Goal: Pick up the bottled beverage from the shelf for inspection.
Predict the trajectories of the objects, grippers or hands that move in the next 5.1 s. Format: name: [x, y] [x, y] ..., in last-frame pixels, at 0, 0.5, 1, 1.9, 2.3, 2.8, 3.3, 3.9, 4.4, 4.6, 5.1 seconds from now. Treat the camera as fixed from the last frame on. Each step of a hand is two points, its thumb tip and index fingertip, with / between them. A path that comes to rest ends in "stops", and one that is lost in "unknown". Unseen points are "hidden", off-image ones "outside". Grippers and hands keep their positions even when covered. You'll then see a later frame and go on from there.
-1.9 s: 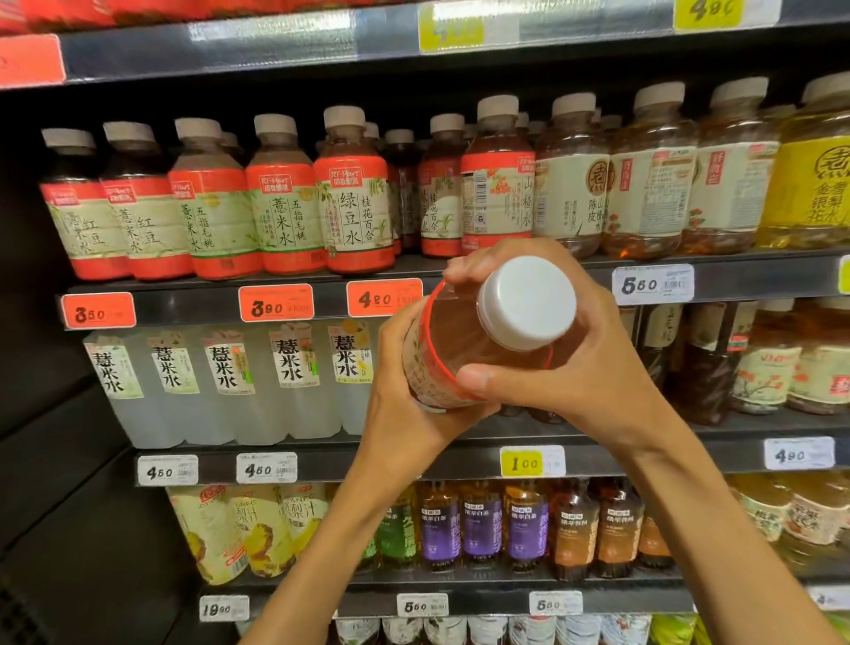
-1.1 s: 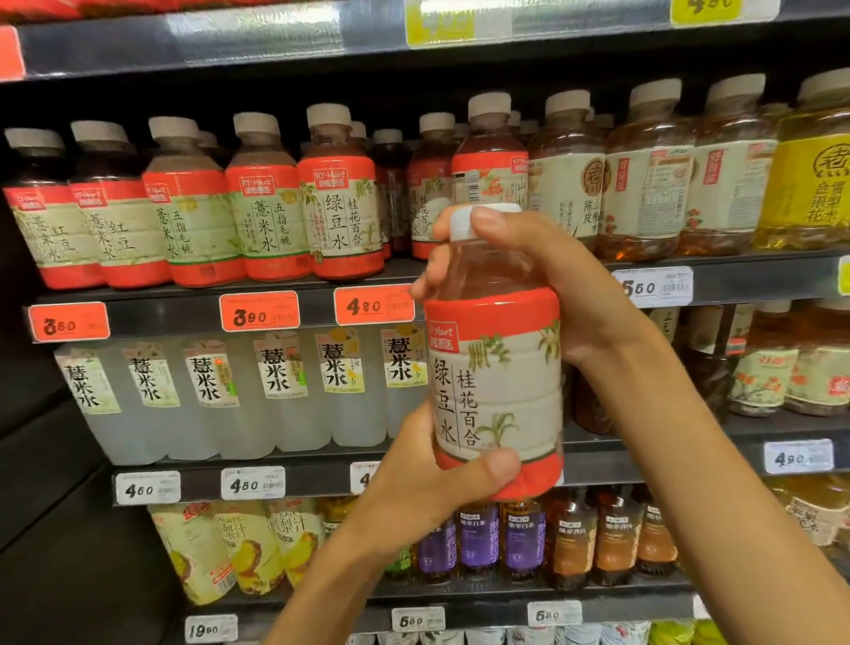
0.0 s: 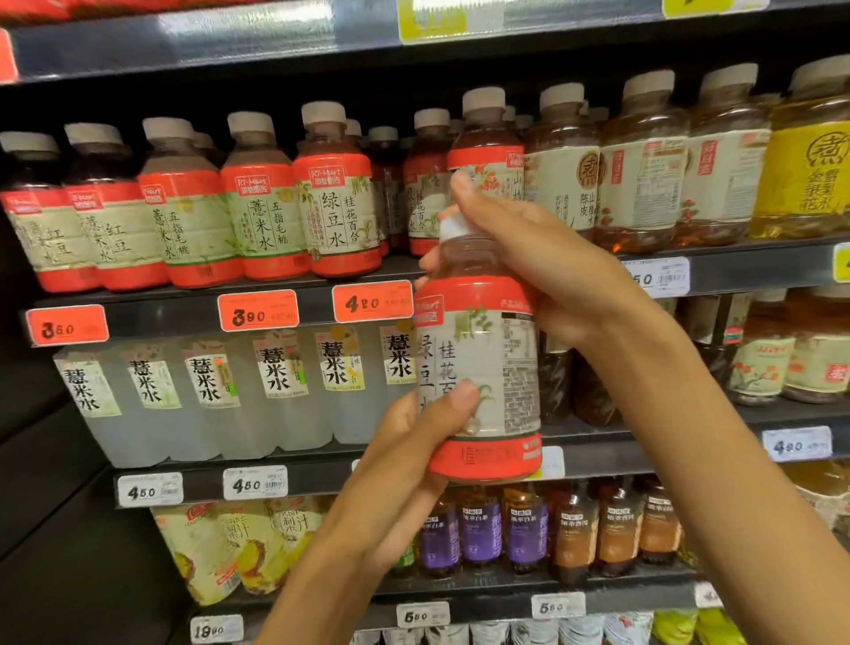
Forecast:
red-labeled mung bean drink bottle: [478, 356] [450, 364] [462, 359] [448, 362] [471, 333] [478, 333] [485, 350] [472, 336] [488, 331] [480, 319] [438, 196]
right hand: [443, 183]/[425, 228] [415, 250]/[415, 271] [431, 216]/[419, 219] [420, 393]/[428, 321] [462, 298]/[439, 241] [453, 221]/[444, 218] [462, 213]/[412, 235] [455, 193]/[434, 242] [464, 188]/[443, 229] [458, 173]/[435, 214] [443, 102]/[433, 121]

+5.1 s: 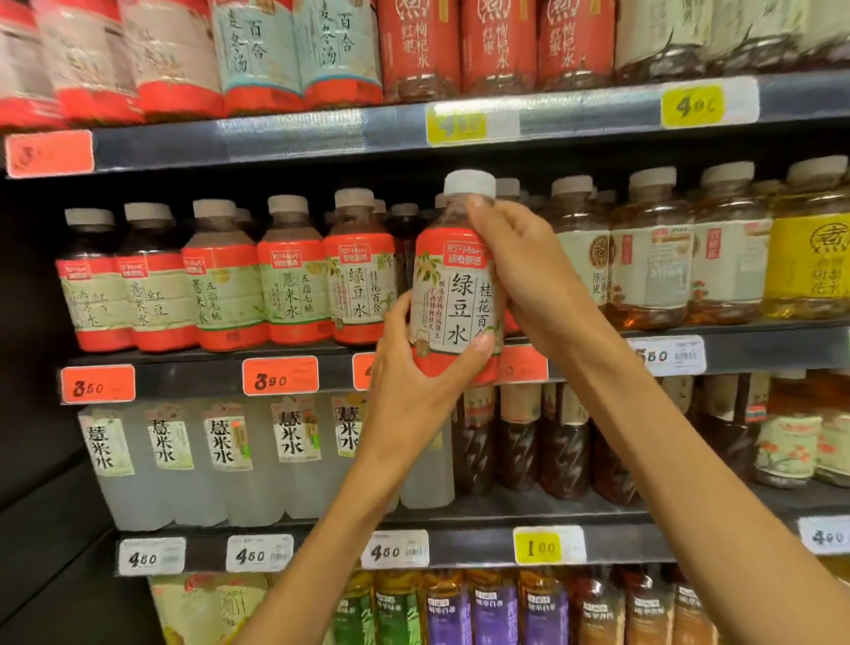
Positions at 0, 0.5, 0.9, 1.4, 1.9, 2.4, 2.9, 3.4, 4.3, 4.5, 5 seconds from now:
red-labeled mung bean drink bottle: [460, 282] [440, 274] [429, 270] [429, 265] stops
red-labeled hawthorn drink bottle: [509, 219] [509, 219] [509, 219] [509, 219] [509, 219] [524, 262] [551, 347] [572, 408] [810, 478] [793, 466] [777, 452]
left hand: [494, 340]/[430, 283] [473, 318]/[405, 263] [452, 318]/[389, 256] [455, 309]/[391, 254] [456, 317]/[393, 257] [459, 314]/[400, 261] [607, 456]/[534, 357] [594, 517]/[569, 432] outside/[717, 478] [783, 509]/[714, 464] [708, 449]/[783, 471]
right hand: [466, 199]/[455, 212] [442, 198]/[433, 201] [433, 213]/[445, 211] [435, 251]/[448, 219] [472, 241]/[527, 224] [491, 254]/[532, 204] [516, 341]/[554, 272] [561, 275]/[511, 302] [676, 301]/[656, 327] [695, 302]/[644, 325] [650, 322]/[620, 331]

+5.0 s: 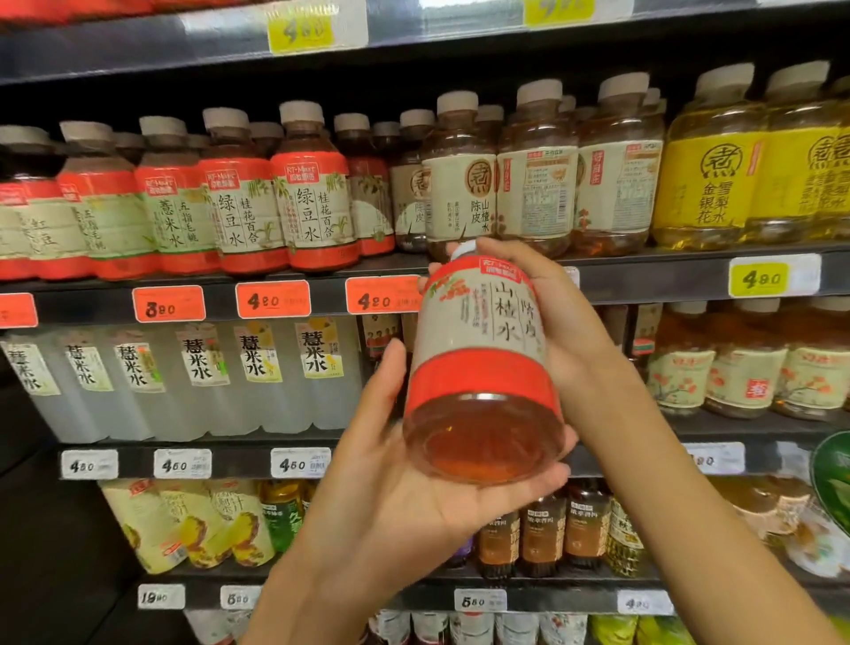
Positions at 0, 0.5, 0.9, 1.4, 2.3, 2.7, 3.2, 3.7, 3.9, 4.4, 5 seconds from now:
red-labeled hawthorn drink bottle: [482, 362] [455, 382] [444, 357] [399, 371] [446, 369] [460, 391] [431, 405] [432, 403] [436, 359] [393, 226] [384, 183]
left hand: [410, 358]/[535, 385] [423, 396]/[514, 404] [490, 489]/[462, 389] [465, 406]/[393, 320] [501, 481]/[451, 368] [459, 471]/[474, 416] [396, 399]/[475, 397] [381, 373]/[477, 388] [405, 354]/[469, 343] [413, 245]/[410, 223] [399, 220]/[355, 168]
right hand: [469, 246]/[447, 256] [460, 271]/[454, 287] [454, 224]/[439, 183] [380, 389]/[374, 308] [432, 254]/[430, 270] [453, 253]/[419, 269] [431, 275]/[421, 308] [423, 283]/[414, 306] [424, 232]/[405, 248] [396, 134]/[373, 152] [388, 115]/[385, 88]

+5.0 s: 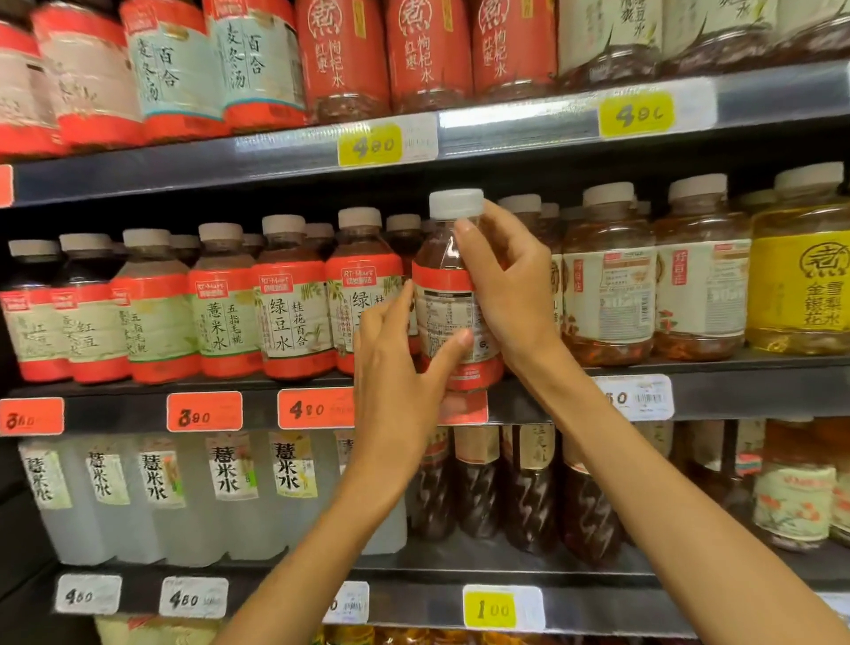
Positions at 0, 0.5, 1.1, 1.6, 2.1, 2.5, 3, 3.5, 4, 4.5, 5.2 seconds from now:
red-labeled hawthorn drink bottle: [456, 293] [435, 285] [440, 286] stops
cream-labeled amber drink bottle: [531, 242] [531, 242] [531, 242] [531, 242] [527, 283] [558, 304] [608, 506] [598, 600] [596, 620] [625, 644] outside
left hand: [467, 328]/[417, 272] [455, 339]/[393, 286] [446, 354]/[410, 312] [438, 359]/[413, 310] [513, 349]/[483, 295] [595, 378]/[476, 284] [614, 589]/[558, 451] outside/[565, 527] [597, 626]/[575, 542] [529, 527]/[629, 537] [534, 512]/[718, 613]
right hand: [458, 223]/[456, 198] [432, 231]/[455, 189] [440, 278]/[465, 230] [459, 261]/[480, 222] [494, 240]/[554, 194] [501, 267]/[557, 186] [542, 317]/[519, 311] [528, 348]/[494, 373] [508, 370]/[503, 386] [547, 370]/[514, 375] [557, 446]/[556, 468]

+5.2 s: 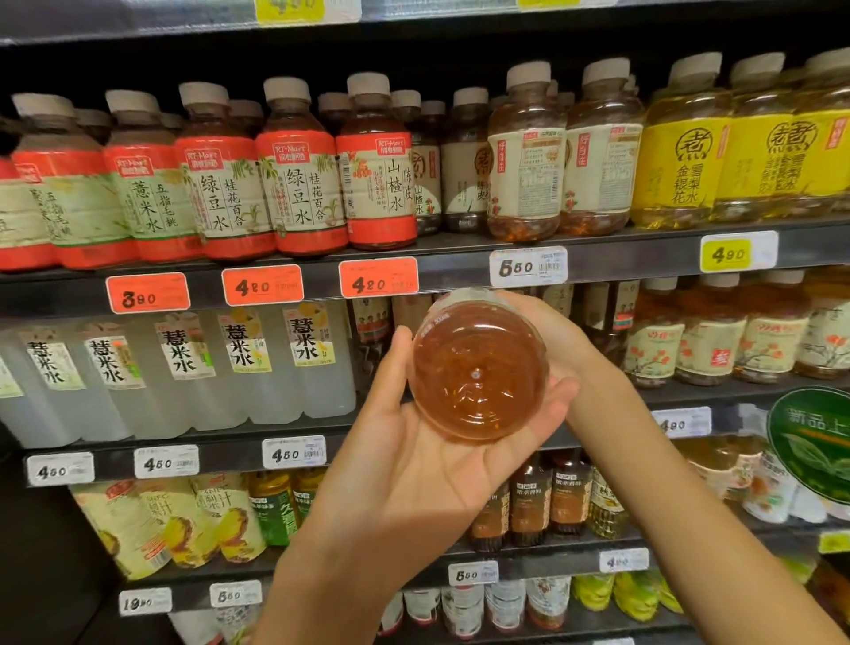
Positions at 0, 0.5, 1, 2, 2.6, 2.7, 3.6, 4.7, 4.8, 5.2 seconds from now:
cream-labeled amber drink bottle: [478, 366] [481, 325] [483, 325] [499, 349] [488, 333] [486, 335] [476, 352] [467, 164] [462, 166] [454, 162]
left hand: [435, 312]/[551, 365] [447, 345]/[477, 331] [526, 406]/[483, 323] [536, 445]/[502, 352] [525, 424]/[494, 345] [524, 419]/[495, 352] [484, 375]/[510, 360] [490, 238]/[447, 182] [497, 236]/[440, 175] [478, 221]/[418, 146]
right hand: [467, 293]/[462, 303] [480, 189]/[466, 185] [481, 236]/[450, 226] [502, 252]/[471, 258] [492, 203]/[459, 243] [480, 204]/[451, 250] [469, 237]/[451, 256] [462, 58]/[464, 46] [451, 63]/[457, 48] [451, 84]/[478, 78]

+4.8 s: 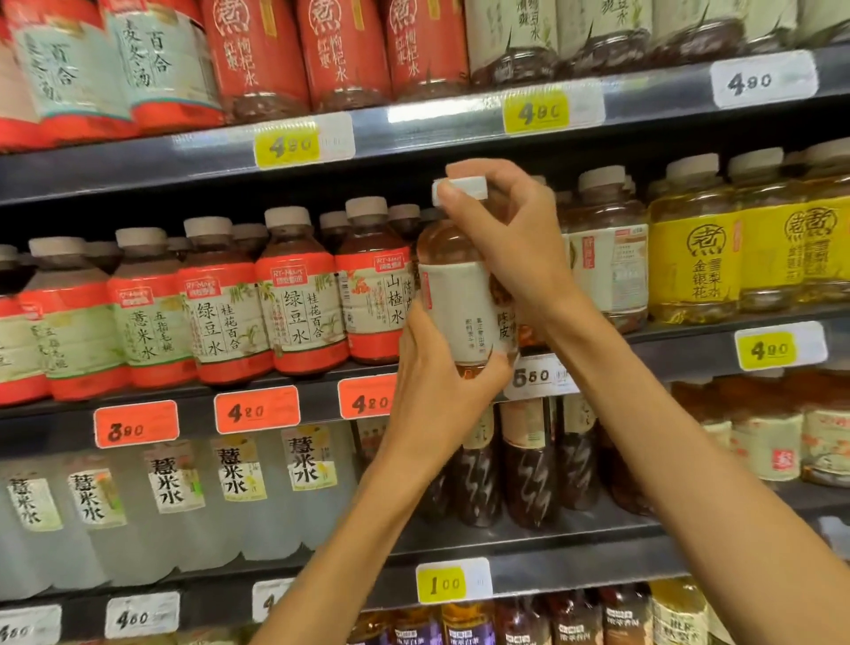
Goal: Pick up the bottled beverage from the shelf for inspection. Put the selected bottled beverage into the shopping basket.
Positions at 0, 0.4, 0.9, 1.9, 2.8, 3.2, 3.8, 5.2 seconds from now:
cream-labeled amber drink bottle: [534, 273] [534, 273] [534, 273] [533, 316] [579, 513] [682, 590] hidden hidden
left hand: [507, 349]/[441, 287] [485, 330]/[416, 262] [477, 323]/[420, 269] [597, 424]/[518, 336] [624, 598]/[585, 510] [621, 568]/[677, 565] unknown
right hand: [444, 190]/[449, 175] [446, 206]/[473, 197] [480, 272]/[484, 240] [497, 285]/[541, 213] [545, 350]/[517, 390] [674, 420]/[665, 445] unknown

